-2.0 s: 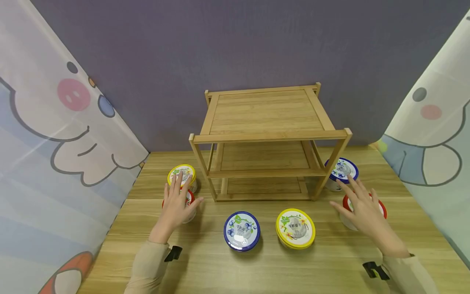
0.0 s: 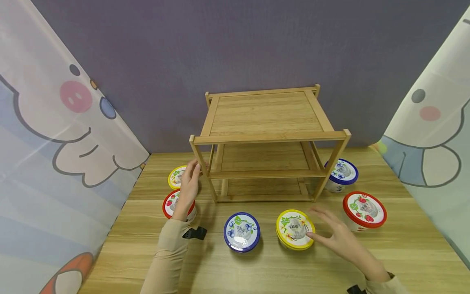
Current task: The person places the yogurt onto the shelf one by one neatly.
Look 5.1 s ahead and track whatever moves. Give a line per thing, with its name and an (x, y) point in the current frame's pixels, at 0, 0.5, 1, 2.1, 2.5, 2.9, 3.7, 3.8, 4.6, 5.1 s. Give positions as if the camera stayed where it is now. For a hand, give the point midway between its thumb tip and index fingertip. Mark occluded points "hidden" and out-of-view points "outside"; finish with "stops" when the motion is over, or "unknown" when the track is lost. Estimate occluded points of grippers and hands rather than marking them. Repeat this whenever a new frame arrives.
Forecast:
yogurt tub with yellow lid: (295, 230) (295, 230) (296, 230) (291, 224) (291, 223) (291, 224) (291, 224) (291, 223) (292, 213) (291, 198)
right hand: (311, 228) (304, 238) (300, 241) (296, 235) (295, 233) (296, 233) (293, 234) (293, 235) (296, 223) (297, 206)

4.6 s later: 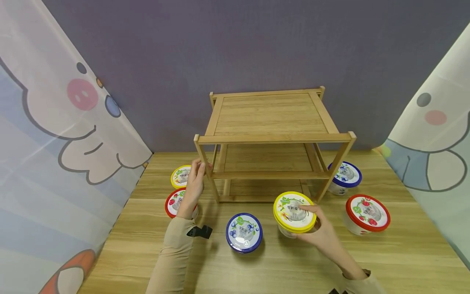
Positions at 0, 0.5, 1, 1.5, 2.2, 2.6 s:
yogurt tub with yellow lid: (295, 215) (294, 199) (291, 185) (283, 167) (266, 131) (254, 113)
right hand: (299, 225) (300, 207) (298, 193) (291, 171) (273, 127) (257, 105)

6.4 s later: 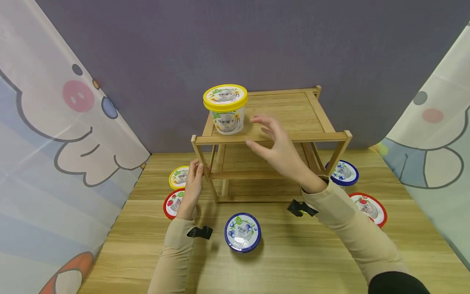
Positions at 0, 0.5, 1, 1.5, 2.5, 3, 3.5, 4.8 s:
right hand: (249, 130) (249, 165) (250, 190) (247, 215) (242, 241) (242, 245) (244, 243) (243, 237)

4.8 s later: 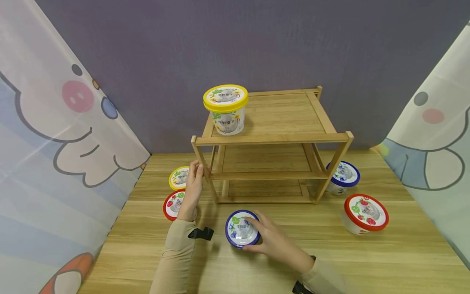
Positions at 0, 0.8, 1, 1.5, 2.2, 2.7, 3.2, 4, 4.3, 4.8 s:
yogurt tub with blue lid: (243, 229) (243, 229) (243, 229) (243, 229) (243, 229) (245, 225) (251, 218) (267, 196) (274, 188) (287, 171)
right hand: (244, 239) (244, 239) (245, 238) (245, 238) (244, 239) (245, 236) (252, 227) (269, 202) (279, 193) (294, 173)

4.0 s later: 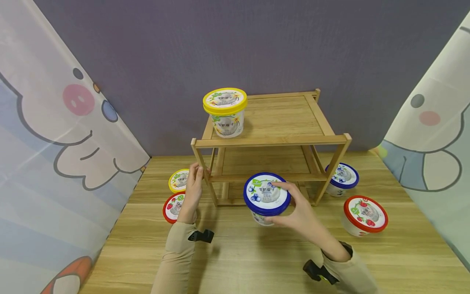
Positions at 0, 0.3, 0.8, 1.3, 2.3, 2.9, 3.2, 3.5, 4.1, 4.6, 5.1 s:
yogurt tub with blue lid: (267, 198) (273, 190) (286, 172) (300, 148) (307, 110) stops
right hand: (269, 204) (278, 195) (293, 175) (308, 147) (317, 100) (318, 96) (317, 96) (316, 97) (317, 99) (322, 97) (336, 101)

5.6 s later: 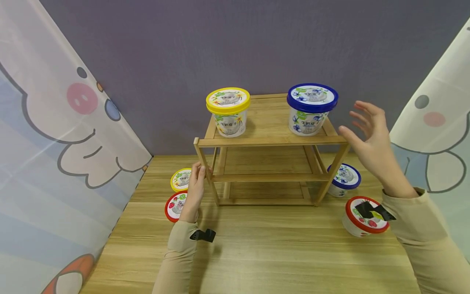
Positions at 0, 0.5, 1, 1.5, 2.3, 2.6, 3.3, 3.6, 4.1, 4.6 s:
right hand: (354, 113) (370, 132) (378, 150) (381, 171) (382, 194) (376, 202) (369, 214) (369, 217) stops

